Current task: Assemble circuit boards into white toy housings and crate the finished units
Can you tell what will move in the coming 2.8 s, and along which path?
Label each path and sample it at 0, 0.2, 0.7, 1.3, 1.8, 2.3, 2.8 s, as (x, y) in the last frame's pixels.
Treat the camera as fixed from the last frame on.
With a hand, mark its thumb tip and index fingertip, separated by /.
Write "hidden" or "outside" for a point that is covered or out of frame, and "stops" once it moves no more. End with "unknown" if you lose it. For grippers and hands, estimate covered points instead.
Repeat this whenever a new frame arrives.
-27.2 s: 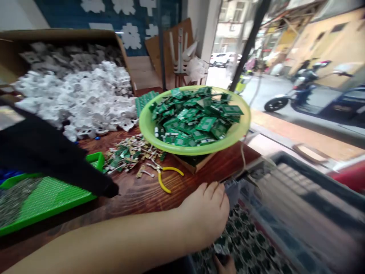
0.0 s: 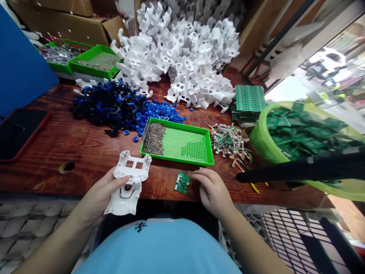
white plastic toy housing: (128, 183) (140, 182) (160, 188) (169, 195) stops
small green circuit board: (182, 183) (183, 182) (183, 179) (171, 179) stops
left hand: (133, 175)/(133, 163) (139, 173)/(141, 161) (161, 180)/(161, 172) (173, 190)/(172, 172) (175, 190)/(172, 173) (172, 181)/(171, 175) (172, 182)/(168, 171)
right hand: (199, 182)/(190, 177) (175, 185)/(184, 179) (188, 188)/(187, 187) (175, 189)/(174, 187) (176, 187)/(175, 186) (173, 187)/(173, 188) (177, 186)/(175, 175)

